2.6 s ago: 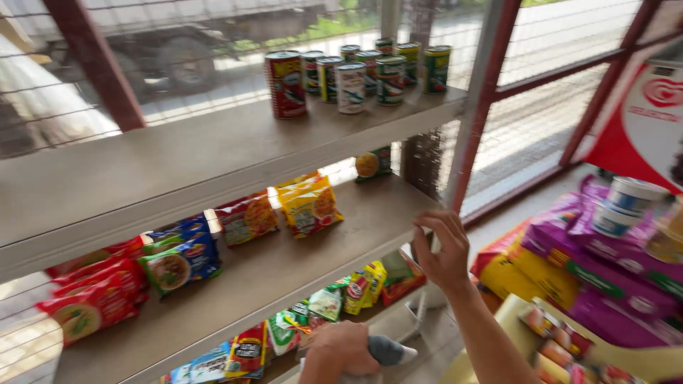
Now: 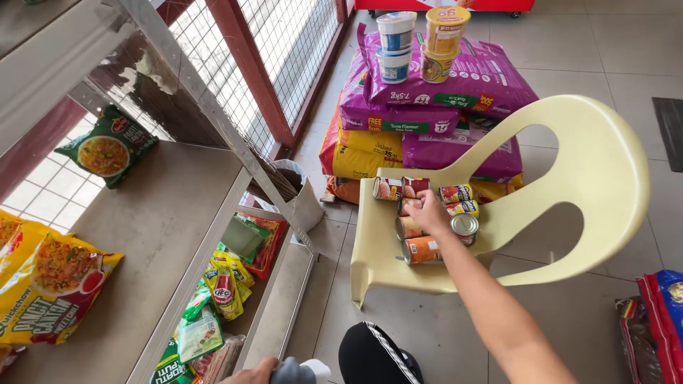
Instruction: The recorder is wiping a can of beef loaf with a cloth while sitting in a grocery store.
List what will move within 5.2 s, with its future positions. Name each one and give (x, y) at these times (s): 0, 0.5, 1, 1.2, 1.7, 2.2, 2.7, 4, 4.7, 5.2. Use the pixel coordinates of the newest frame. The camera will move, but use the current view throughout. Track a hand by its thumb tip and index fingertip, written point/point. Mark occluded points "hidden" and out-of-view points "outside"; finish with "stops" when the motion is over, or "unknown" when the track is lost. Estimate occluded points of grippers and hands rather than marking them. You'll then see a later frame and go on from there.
red Lami beef loaf can: (387, 189) (397, 178) (395, 206) (389, 223) (262, 260) (165, 281) (182, 290) (235, 234) (227, 246) (213, 248)
gray wiping cloth: (297, 372) (305, 376) (317, 381) outside (191, 308) (172, 314) (233, 331) (225, 315) (199, 299) (224, 315)
right hand: (405, 205)/(418, 196) (402, 194)/(406, 166) (392, 224)/(403, 193) (386, 237)/(407, 198) (264, 284)/(309, 210) (123, 345)/(203, 206) (139, 353)/(185, 220) (218, 299)/(257, 196) (215, 303)/(248, 214) (216, 310)/(230, 219)

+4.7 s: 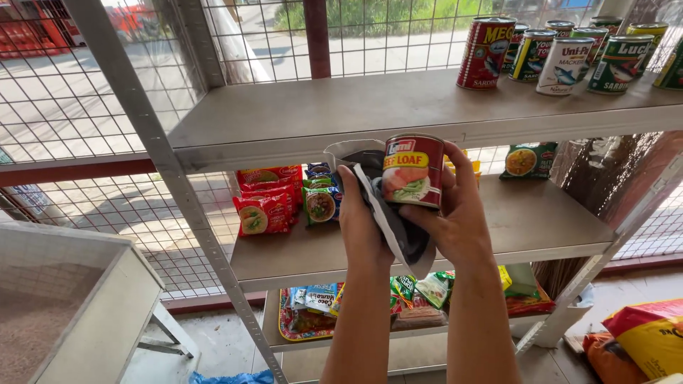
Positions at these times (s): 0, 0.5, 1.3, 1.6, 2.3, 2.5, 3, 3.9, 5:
red Lami beef loaf can: (413, 171) (410, 168) (406, 185) (394, 206) (402, 194) (421, 184) (409, 184) (386, 191) (398, 195)
gray wiping cloth: (382, 208) (394, 229) (392, 238) (367, 225) (383, 236) (403, 242) (394, 231) (378, 239) (382, 243)
left hand: (340, 172)/(373, 162) (377, 195)/(385, 176) (385, 193)/(397, 186) (353, 188)/(377, 182) (366, 183)/(396, 182) (391, 187)/(410, 189) (390, 187)/(402, 182) (349, 188)/(381, 176) (356, 187)/(392, 176)
right hand: (402, 212)/(442, 145) (407, 216)/(439, 142) (407, 223)/(421, 151) (401, 242)/(403, 164) (405, 234)/(415, 159) (418, 221)/(435, 153) (405, 213)/(419, 149) (385, 234)/(388, 160) (391, 238)/(410, 154)

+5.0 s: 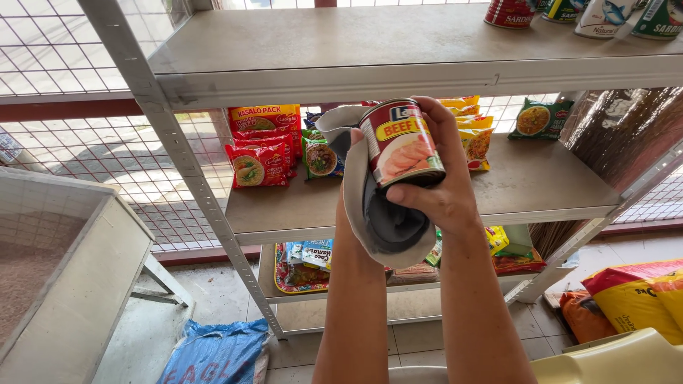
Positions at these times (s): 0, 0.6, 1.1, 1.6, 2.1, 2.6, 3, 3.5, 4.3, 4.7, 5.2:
red Lami beef loaf can: (401, 144) (405, 148) (389, 136) (393, 147) (395, 127) (372, 160) (391, 131) (379, 162) (385, 160) (388, 175) (374, 145)
gray wiping cloth: (379, 201) (383, 196) (370, 197) (376, 194) (369, 188) (353, 207) (360, 187) (353, 195) (355, 180) (351, 171) (329, 163)
left hand: (352, 135)/(393, 124) (381, 137)/(394, 134) (347, 134)/(386, 128) (351, 132)/(377, 128) (347, 138)/(386, 129) (328, 133)/(380, 131) (332, 139)/(377, 127) (336, 137)/(383, 131) (341, 136)/(390, 128) (347, 137)/(387, 133) (327, 144)/(341, 131)
right hand: (391, 193)/(417, 97) (398, 203)/(408, 97) (366, 184)/(404, 93) (375, 195)/(399, 106) (368, 158)/(417, 91) (353, 207)/(372, 115) (348, 161)/(414, 95) (357, 206)/(385, 116) (374, 208)/(394, 115) (390, 223)/(390, 125) (363, 192)/(389, 118)

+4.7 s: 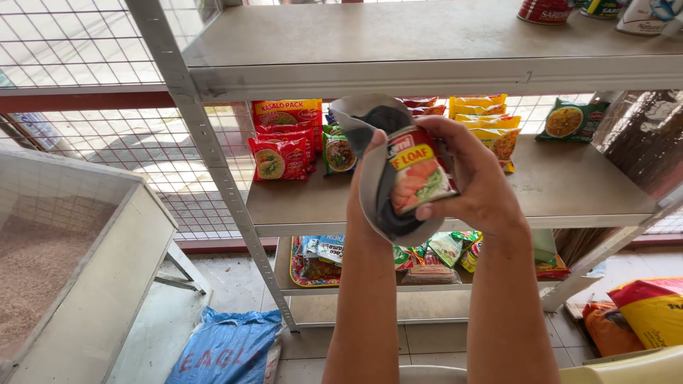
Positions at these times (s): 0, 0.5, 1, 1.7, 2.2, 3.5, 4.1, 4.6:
red Lami beef loaf can: (417, 170) (403, 140) (441, 132) (433, 153) (455, 152) (452, 146) (440, 138) (451, 130)
gray wiping cloth: (379, 165) (358, 157) (415, 182) (393, 167) (405, 160) (408, 161) (404, 170) (417, 169)
left hand: (376, 131)/(416, 128) (356, 138)/(370, 126) (423, 146)/(424, 136) (370, 136)/(395, 126) (406, 136)/(415, 132) (409, 139)/(419, 128) (401, 135)/(414, 126) (405, 139)/(424, 130)
right hand: (417, 216)/(421, 120) (391, 185)/(420, 113) (446, 172)/(448, 100) (469, 178)/(439, 114) (527, 167)/(454, 110) (503, 172)/(454, 109) (468, 169)/(452, 110) (460, 160)/(466, 107)

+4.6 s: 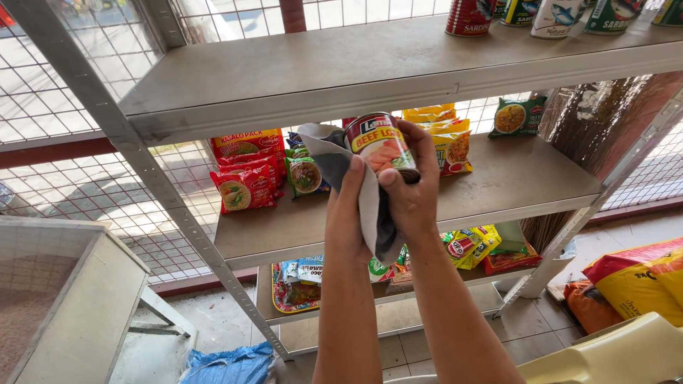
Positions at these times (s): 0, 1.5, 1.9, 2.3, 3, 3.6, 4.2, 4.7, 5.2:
red Lami beef loaf can: (381, 149) (347, 190) (380, 152) (348, 183) (360, 161) (352, 176) (356, 159) (347, 191) (377, 151)
gray wiping cloth: (361, 187) (315, 197) (362, 188) (319, 192) (343, 206) (327, 201) (351, 211) (321, 201) (360, 201)
left hand: (343, 161)/(364, 149) (298, 163)/(346, 147) (344, 160)/(368, 149) (297, 164)/(342, 151) (314, 164)/(359, 151) (302, 166)/(341, 153) (318, 174)/(362, 160) (295, 172)/(346, 157) (342, 168)/(364, 156)
right hand: (388, 177)/(396, 124) (342, 238)/(345, 143) (412, 166)/(394, 121) (341, 221)/(353, 135) (364, 203)/(378, 131) (347, 228)/(363, 135) (369, 194)/(379, 127) (367, 226)/(359, 146) (359, 196)/(391, 117)

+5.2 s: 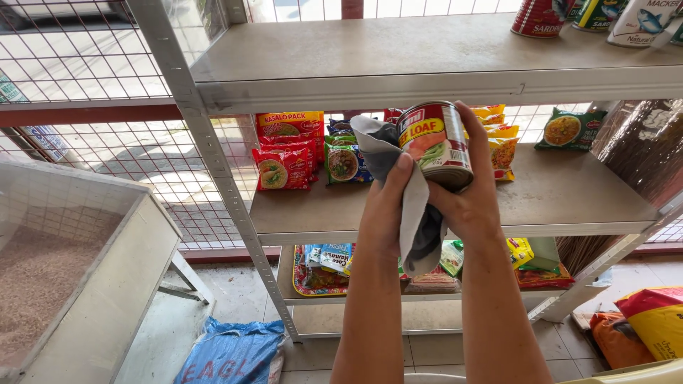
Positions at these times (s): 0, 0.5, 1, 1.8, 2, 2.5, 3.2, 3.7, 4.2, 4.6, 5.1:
red Lami beef loaf can: (435, 144) (426, 151) (423, 169) (439, 182) (421, 186) (430, 161) (434, 167) (458, 150) (446, 158) (440, 173) (462, 159)
gray wiping cloth: (408, 194) (399, 196) (398, 200) (407, 204) (387, 200) (401, 194) (400, 192) (426, 192) (415, 192) (404, 192) (424, 190)
left hand: (396, 157)/(416, 149) (379, 152)/(418, 148) (374, 149)/(406, 150) (395, 153)/(419, 157) (372, 151)/(408, 156) (384, 152)/(420, 148) (390, 151)/(423, 146) (425, 161)/(440, 159) (408, 155)/(432, 152) (399, 150)/(430, 146) (420, 155)/(435, 149)
right hand: (413, 188)/(453, 110) (411, 187)/(452, 117) (419, 210)/(439, 134) (439, 216)/(442, 148) (412, 225)/(424, 151) (425, 183)/(445, 126) (412, 206)/(444, 136) (444, 181)/(474, 128) (425, 194)/(459, 128) (424, 213)/(449, 136) (465, 183)/(473, 128)

